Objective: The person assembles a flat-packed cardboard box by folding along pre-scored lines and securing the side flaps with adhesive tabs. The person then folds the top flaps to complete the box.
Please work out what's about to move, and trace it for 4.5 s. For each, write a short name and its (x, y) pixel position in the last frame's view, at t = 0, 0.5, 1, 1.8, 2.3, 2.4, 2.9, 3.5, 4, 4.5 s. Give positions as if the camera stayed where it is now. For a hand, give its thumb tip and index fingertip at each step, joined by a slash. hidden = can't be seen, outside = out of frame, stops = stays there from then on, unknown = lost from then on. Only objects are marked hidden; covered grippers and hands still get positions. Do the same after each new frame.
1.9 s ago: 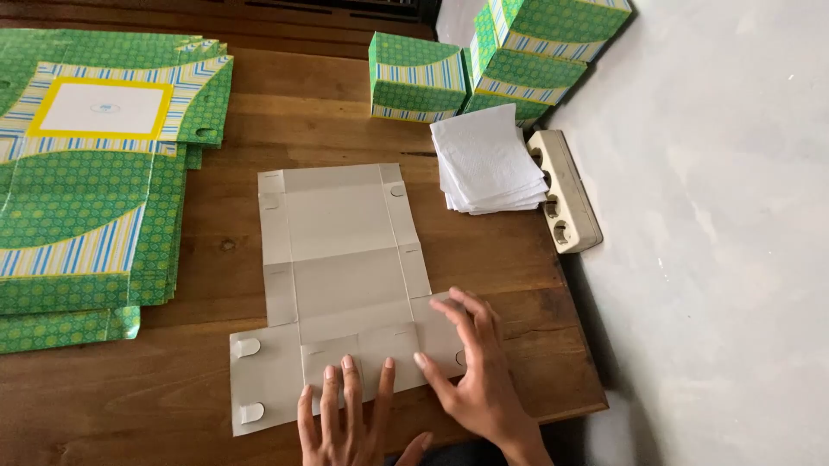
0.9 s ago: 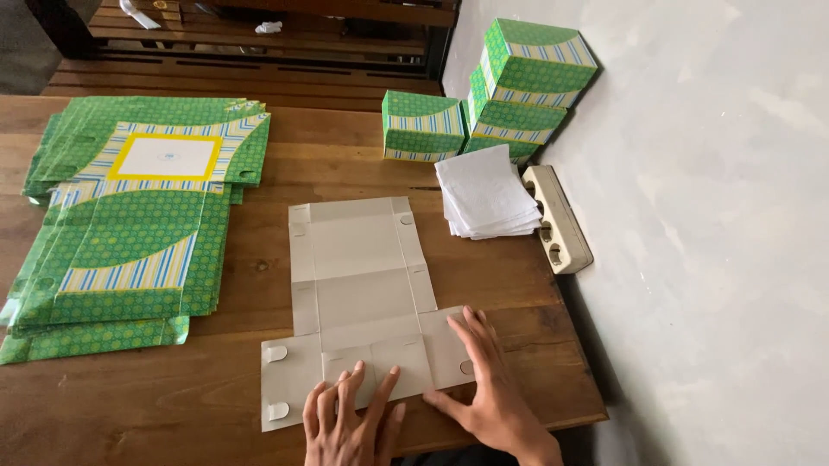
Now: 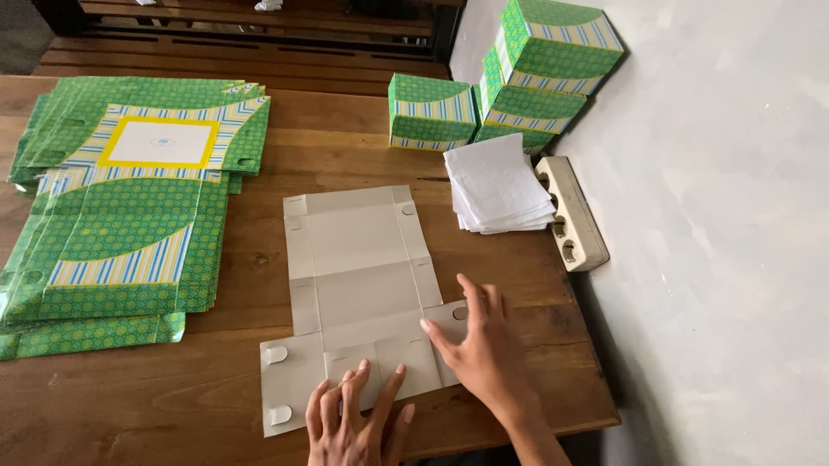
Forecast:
left hand: (409, 401)/(399, 369) (407, 397)/(399, 367) (405, 394)/(398, 367) (353, 401)/(348, 359) (335, 388)/(320, 343) (333, 375)/(317, 329) (339, 369)/(328, 332) (342, 400)/(321, 355) (327, 351)/(314, 328) (355, 417)/(327, 334)
right hand: (425, 326)/(462, 278) (428, 364)/(455, 298) (435, 376)/(450, 307) (381, 388)/(361, 349) (373, 384)/(355, 346) stops

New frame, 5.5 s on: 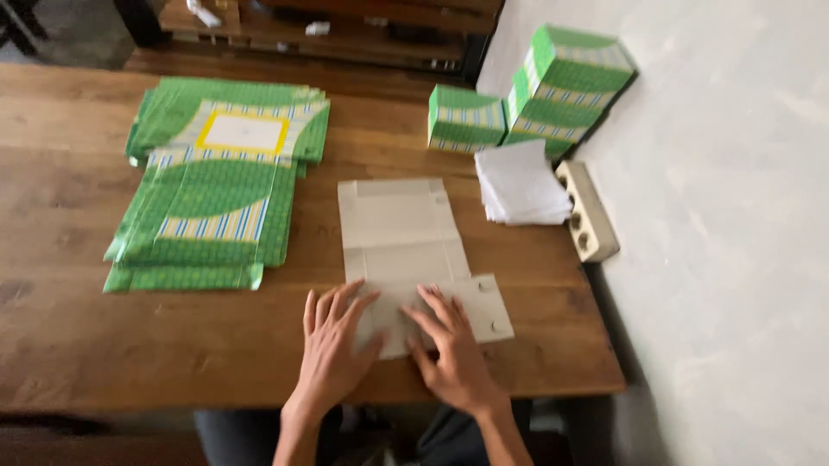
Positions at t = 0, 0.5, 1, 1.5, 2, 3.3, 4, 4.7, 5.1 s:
green patterned cardboard box blank: (407, 268) (412, 275) (418, 281) (418, 303) (416, 293) (460, 329) (414, 322) (411, 315) (409, 305)
left hand: (380, 336)/(380, 296) (414, 353)/(387, 304) (413, 394)/(386, 322) (357, 418)/(391, 415) (388, 378)/(412, 353) (450, 364)/(449, 317) (381, 314)/(396, 296) (452, 352)/(447, 290) (455, 356)/(452, 290)
right hand: (408, 337)/(402, 306) (499, 328)/(512, 288) (519, 334)/(512, 331) (546, 347)/(529, 344) (478, 287)/(467, 268) (582, 307)/(569, 297) (445, 324)/(445, 294) (459, 325)/(463, 286) (468, 334)/(483, 280)

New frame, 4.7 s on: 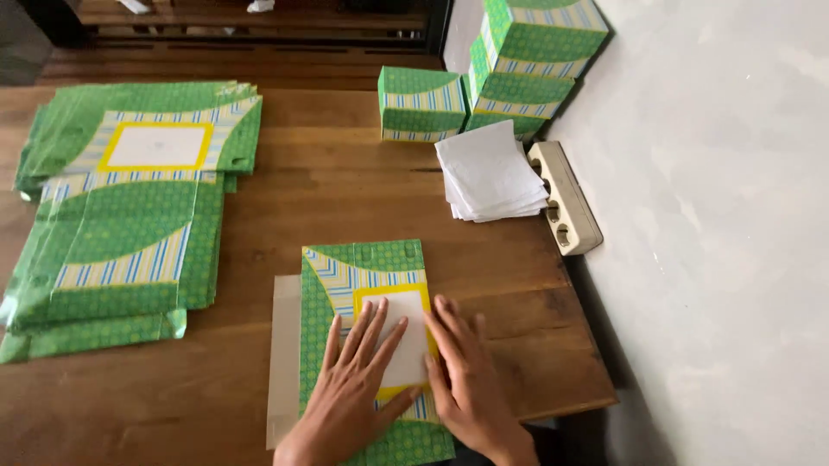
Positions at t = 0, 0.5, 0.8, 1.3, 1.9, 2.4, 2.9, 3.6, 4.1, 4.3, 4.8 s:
left hand: (418, 385)/(405, 317) (422, 387)/(411, 316) (421, 387)/(409, 317) (422, 385)/(409, 316) (420, 386)/(408, 318) (418, 380)/(404, 312) (419, 383)/(407, 314) (417, 389)/(410, 317) (402, 380)/(397, 324) (343, 334)/(307, 298) (345, 338)/(300, 294)
right hand: (422, 356)/(425, 308) (435, 363)/(448, 298) (427, 326)/(437, 276) (418, 302)/(430, 261) (441, 378)/(446, 328) (422, 318)/(430, 276) (423, 292)/(432, 262) (433, 388)/(444, 322) (421, 310)/(435, 277) (422, 300)/(437, 284) (418, 293)/(432, 278)

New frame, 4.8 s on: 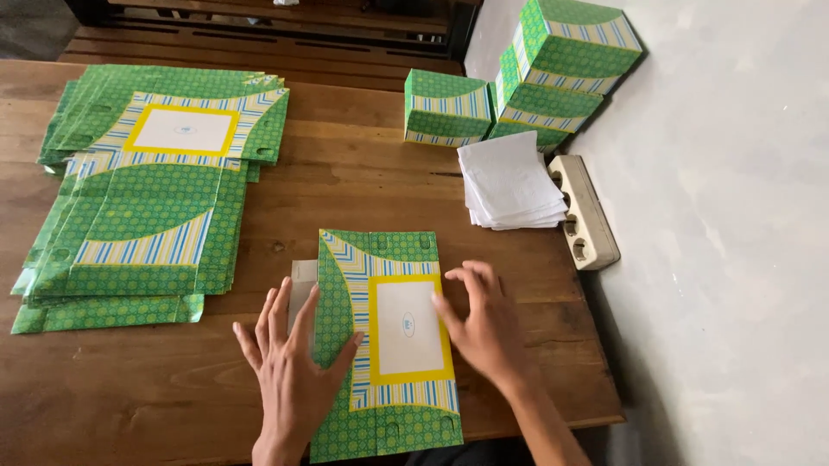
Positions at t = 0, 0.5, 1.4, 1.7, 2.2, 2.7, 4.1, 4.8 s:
green patterned cardboard box blank: (380, 344) (390, 338) (422, 343) (406, 347) (423, 345) (458, 341) stops
left hand: (361, 338)/(318, 291) (362, 357)/(353, 282) (333, 399)/(273, 340) (322, 399)/(273, 347) (256, 404)/(290, 332) (411, 393)/(413, 361) (380, 402)/(395, 271) (372, 313)/(390, 259)
right hand: (435, 299)/(450, 284) (448, 373)/(442, 345) (642, 358)/(612, 317) (502, 365)/(485, 343) (417, 379)/(412, 333) (461, 355)/(448, 326) (424, 355)/(419, 322) (430, 352)/(423, 324)

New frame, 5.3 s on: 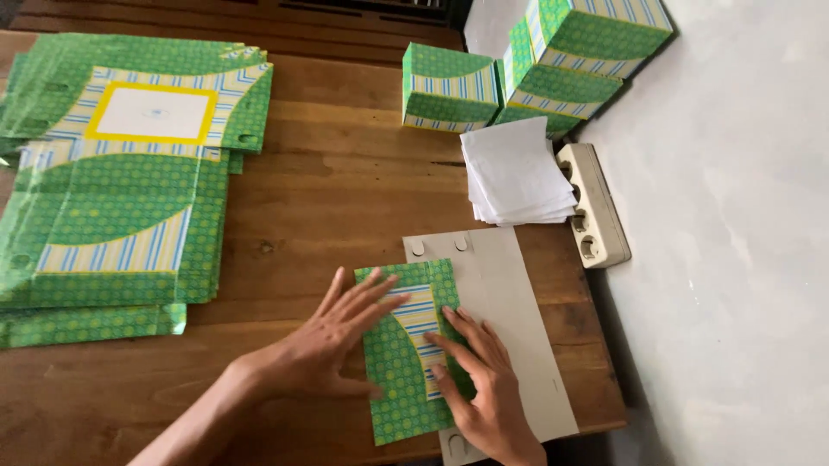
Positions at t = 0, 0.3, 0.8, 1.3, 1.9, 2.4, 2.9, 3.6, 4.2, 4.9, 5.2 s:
green patterned cardboard box blank: (456, 344) (450, 345) (456, 347) (459, 348) (457, 349) (457, 351) (450, 360) (394, 365) (384, 350) (384, 341) (359, 346)
left hand: (387, 398)/(409, 295) (384, 401)/(408, 298) (375, 321)/(386, 266) (383, 410)/(401, 280) (365, 299)/(379, 259) (378, 388)/(388, 262) (385, 367)/(385, 267) (188, 216)/(262, 187) (213, 201)/(241, 196) (408, 407)/(410, 289) (383, 372)/(395, 275)
right hand: (434, 365)/(427, 332) (435, 363)/(425, 332) (435, 364)/(424, 332) (435, 364)/(425, 334) (435, 365)/(425, 335) (452, 356)/(446, 329) (447, 357)/(468, 332) (590, 362)/(565, 325) (523, 342)/(522, 324) (490, 390)/(477, 347) (444, 388)/(437, 351)

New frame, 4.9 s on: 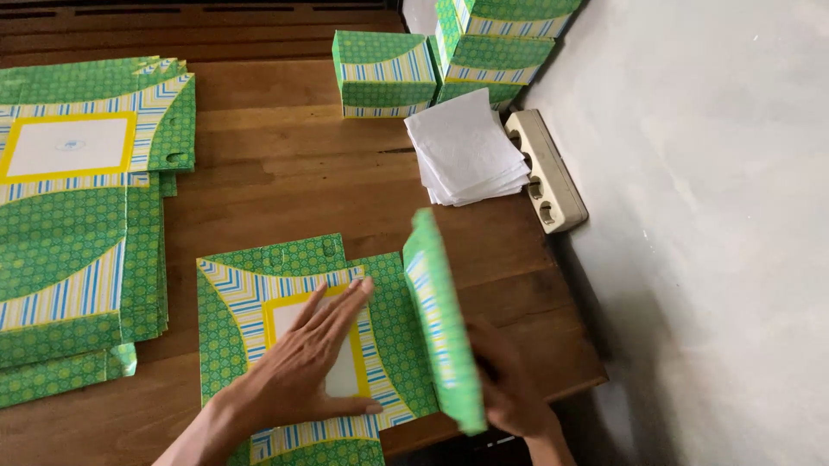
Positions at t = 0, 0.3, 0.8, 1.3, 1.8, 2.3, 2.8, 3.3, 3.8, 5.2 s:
green patterned cardboard box blank: (350, 343) (324, 353) (316, 353) (317, 352) (315, 350) (315, 352) (315, 353) (316, 354) (316, 354) (315, 363)
left hand: (382, 405)/(368, 286) (341, 377)/(343, 275) (376, 400)/(394, 321) (376, 399)/(393, 323) (377, 399)/(395, 322) (377, 399)/(394, 322) (377, 399)/(395, 322) (375, 400)/(394, 322) (377, 401)/(394, 323) (364, 376)/(352, 278)
right hand: (464, 373)/(448, 331) (417, 379)/(405, 343) (423, 361)/(424, 327) (403, 279)/(423, 262) (405, 287)/(422, 267) (416, 366)/(429, 309) (414, 344)/(432, 311) (403, 281)/(422, 273) (418, 370)/(427, 315) (402, 333)/(416, 284)

